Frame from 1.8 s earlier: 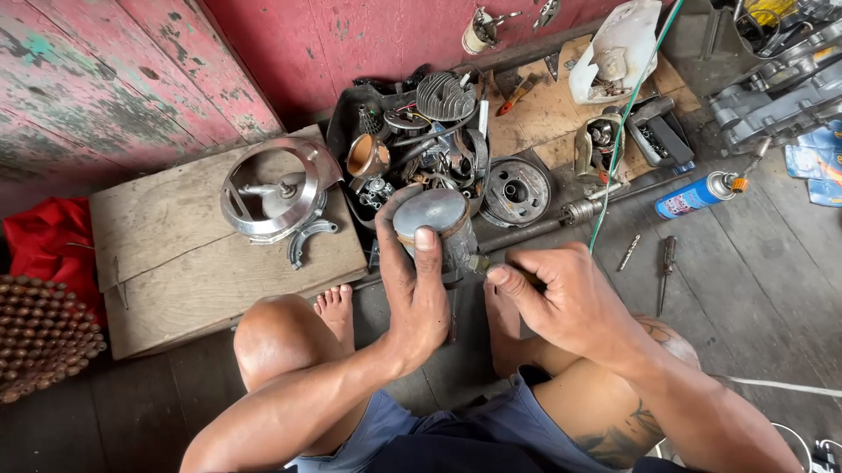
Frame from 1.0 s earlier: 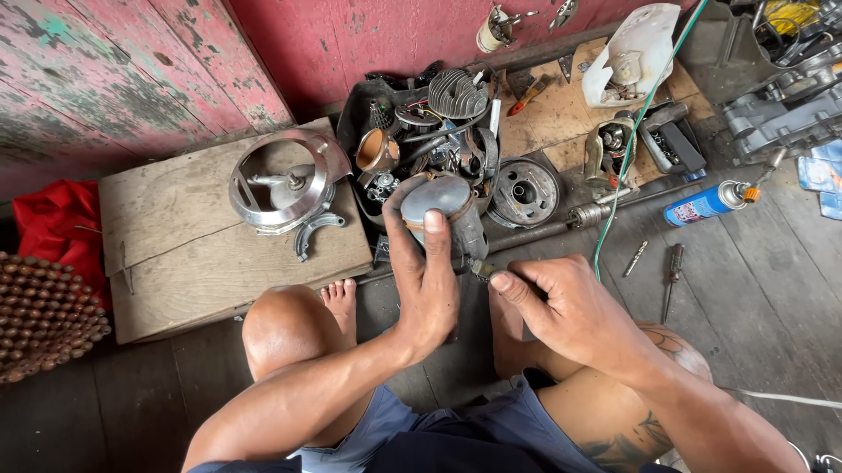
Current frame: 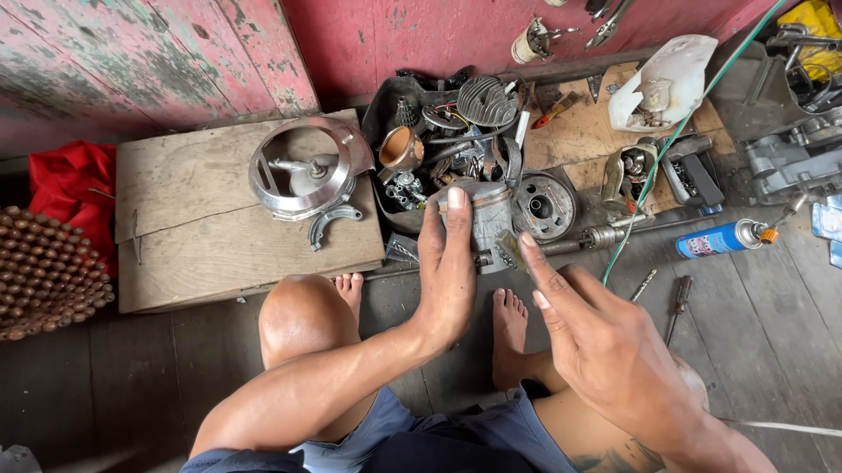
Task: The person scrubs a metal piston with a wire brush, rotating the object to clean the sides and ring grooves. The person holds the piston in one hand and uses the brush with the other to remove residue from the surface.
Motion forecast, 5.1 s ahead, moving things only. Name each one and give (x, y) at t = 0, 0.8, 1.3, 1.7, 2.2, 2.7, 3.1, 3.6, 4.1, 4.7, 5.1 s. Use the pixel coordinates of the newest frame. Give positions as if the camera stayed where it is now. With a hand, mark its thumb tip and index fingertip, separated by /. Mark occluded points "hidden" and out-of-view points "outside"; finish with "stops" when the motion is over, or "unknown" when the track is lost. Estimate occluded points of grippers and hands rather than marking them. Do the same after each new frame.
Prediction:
silver metal piston: (482, 223) (489, 223) (496, 233) (494, 245) (499, 263) (500, 269) (499, 272) (495, 271) stops
yellow-handled wire brush: (539, 275) (544, 277) (540, 291) (542, 287) (551, 294) (566, 265) (554, 291) (566, 274) (539, 303) (554, 277) (559, 276)
left hand: (451, 193)/(480, 192) (463, 188)/(482, 199) (475, 195)/(484, 191) (477, 200)/(489, 235) (494, 210)/(518, 232) (499, 218)/(503, 254) (494, 223)/(501, 260) (486, 222)/(497, 254) (488, 224)/(503, 246) (480, 225)/(496, 257) (483, 224)/(493, 260)
right hand: (546, 302)/(528, 245) (574, 311)/(527, 257) (566, 323)/(518, 273) (578, 311)/(518, 273) (582, 312)/(515, 287) (602, 296)/(536, 254) (590, 311)/(518, 281) (599, 312)/(536, 264) (572, 329)/(506, 298) (588, 308)/(521, 268) (595, 308)/(525, 263)

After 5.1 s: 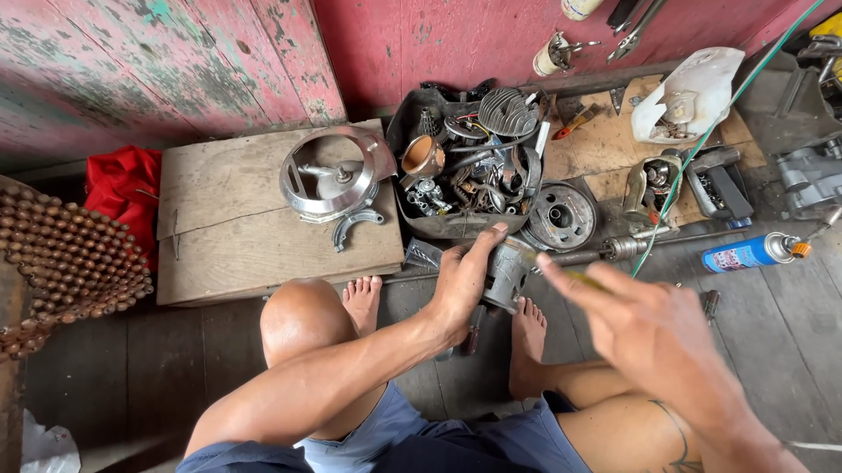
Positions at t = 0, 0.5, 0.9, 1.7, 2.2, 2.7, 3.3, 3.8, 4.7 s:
yellow-handled wire brush: (576, 277) (549, 310) (564, 294) (576, 284) (549, 307) (555, 302) (548, 316) (557, 304) (561, 299)
left hand: (502, 225)/(511, 260) (509, 232)/(520, 262) (512, 230)/(515, 264) (504, 222)/(515, 248) (499, 222)/(515, 246) (505, 226)/(513, 249) (506, 225)/(516, 240) (506, 229)/(513, 241) (499, 225)/(520, 255)
right hand: (612, 310)/(542, 264) (583, 331)/(513, 303) (600, 320)/(530, 282) (612, 318)/(540, 271) (584, 327)/(514, 296) (594, 319)/(523, 292) (570, 338)/(512, 307) (599, 322)/(525, 296) (601, 313)/(528, 291)

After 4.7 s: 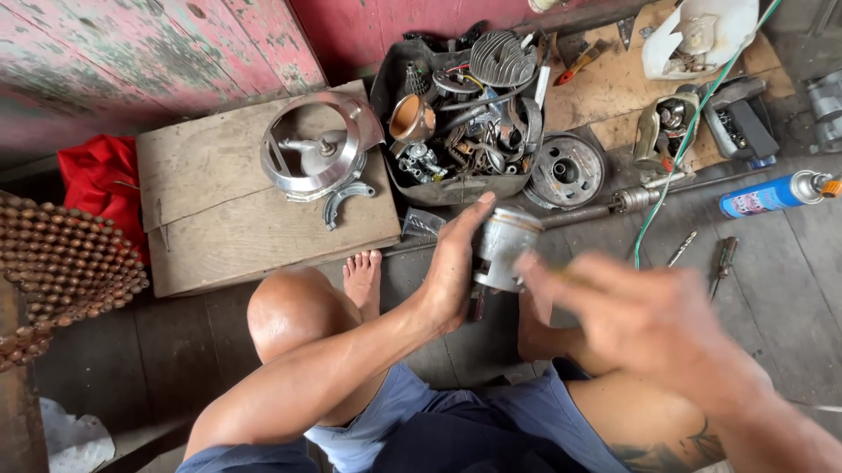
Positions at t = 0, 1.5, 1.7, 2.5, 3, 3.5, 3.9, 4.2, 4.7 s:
yellow-handled wire brush: (560, 275) (569, 270) (565, 275) (587, 264) (584, 260) (587, 263) (565, 270) (589, 256) (590, 262)
left hand: (488, 195)/(514, 226) (495, 201)/(539, 229) (489, 199)/(529, 227) (483, 196)/(524, 218) (487, 195)/(509, 205) (486, 200)/(506, 212) (495, 206)/(518, 215) (483, 190)/(509, 197) (481, 200)/(510, 202)
right hand: (606, 286)/(523, 268) (608, 278)/(535, 258) (605, 289)/(527, 268) (633, 280)/(551, 253) (631, 275)/(550, 246) (631, 278)/(552, 250) (612, 283)/(538, 256) (630, 275)/(553, 243) (632, 276)/(558, 254)

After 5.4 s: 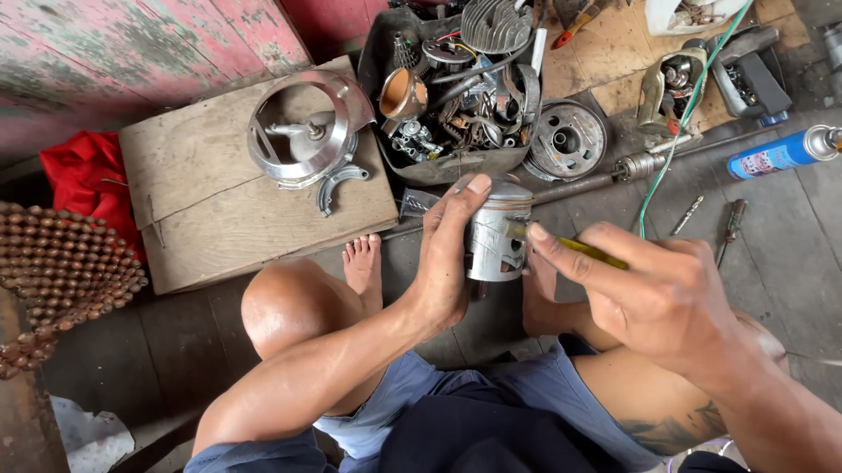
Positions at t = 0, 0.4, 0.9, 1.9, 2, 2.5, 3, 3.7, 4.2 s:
silver metal piston: (497, 231) (480, 217) (502, 215) (510, 221) (506, 220) (502, 207) (516, 208) (508, 208) (497, 211)
yellow-handled wire brush: (574, 244) (581, 233) (603, 216) (583, 262) (620, 220) (629, 213) (617, 197) (608, 218) (569, 263)
left hand: (482, 184)/(494, 202) (449, 167)/(496, 177) (469, 168)/(512, 167) (496, 192)/(513, 171) (491, 186)/(478, 157) (492, 156)/(524, 190) (493, 154)/(529, 161) (482, 158)/(512, 153) (468, 153)/(510, 164)
right hand: (615, 254)/(538, 234) (574, 247)/(549, 218) (567, 214)/(595, 234) (547, 265)/(577, 277) (584, 225)/(606, 237) (593, 216)/(612, 229) (571, 210)/(611, 223) (565, 230)/(599, 258) (528, 285)/(552, 276)

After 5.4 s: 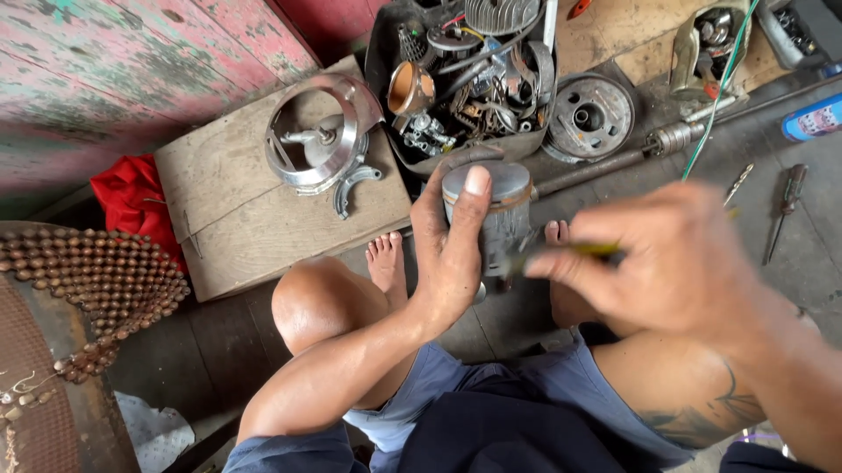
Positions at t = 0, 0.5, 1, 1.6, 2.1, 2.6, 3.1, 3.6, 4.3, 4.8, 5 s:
silver metal piston: (492, 217) (492, 212) (494, 218) (497, 219) (503, 219) (502, 216) (501, 222) (507, 210) stops
yellow-handled wire brush: (576, 250) (592, 245) (610, 220) (615, 224) (609, 239) (601, 250) (601, 250) (606, 244) (623, 229) (616, 239) (619, 235)
left hand: (477, 172)/(493, 170) (487, 177)/(500, 163) (489, 173)/(509, 177) (484, 174)/(508, 167) (449, 178)/(506, 192) (450, 191)/(506, 181) (445, 190)/(508, 180) (480, 204)/(490, 156) (483, 205)/(486, 158) (476, 205)/(486, 155) (473, 200)/(487, 155)
right hand: (531, 275)/(552, 262) (544, 268)/(564, 277) (562, 234)/(652, 254) (562, 243)/(619, 267) (557, 254)/(638, 280) (554, 269)/(575, 282) (554, 265)/(571, 279) (559, 271)/(586, 277) (575, 246)/(644, 264) (563, 252)/(635, 270) (566, 250)/(631, 269)

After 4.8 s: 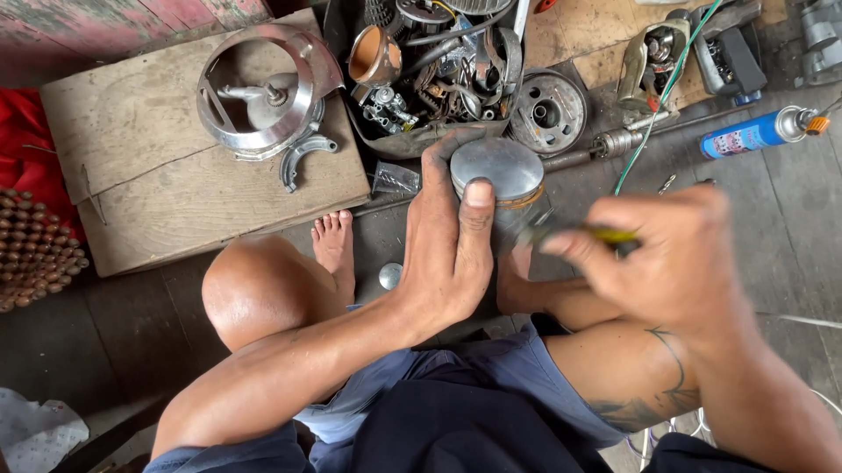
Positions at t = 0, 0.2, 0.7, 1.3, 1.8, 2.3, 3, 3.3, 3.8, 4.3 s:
silver metal piston: (499, 191) (497, 192) (499, 198) (499, 198) (501, 199) (513, 211) (512, 216) (495, 201) (487, 211) (489, 215)
yellow-handled wire brush: (595, 235) (598, 231) (578, 249) (598, 230) (577, 252) (598, 239) (601, 239) (620, 216) (619, 209) (598, 219)
left hand: (478, 188)/(480, 134) (473, 181)/(481, 135) (463, 177)/(480, 139) (454, 169)/(441, 141) (456, 167)/(488, 159) (492, 190)/(504, 153) (496, 190)/(492, 150) (472, 196)/(458, 122) (483, 177)/(503, 150) (513, 187)/(513, 180)
right hand: (543, 244)/(607, 266) (547, 242)/(604, 265) (525, 266)/(600, 277) (545, 242)/(619, 269) (523, 272)/(594, 285) (547, 252)/(611, 273) (547, 246)/(619, 263) (566, 210)/(637, 247) (608, 222)/(606, 215) (572, 244)/(591, 228)

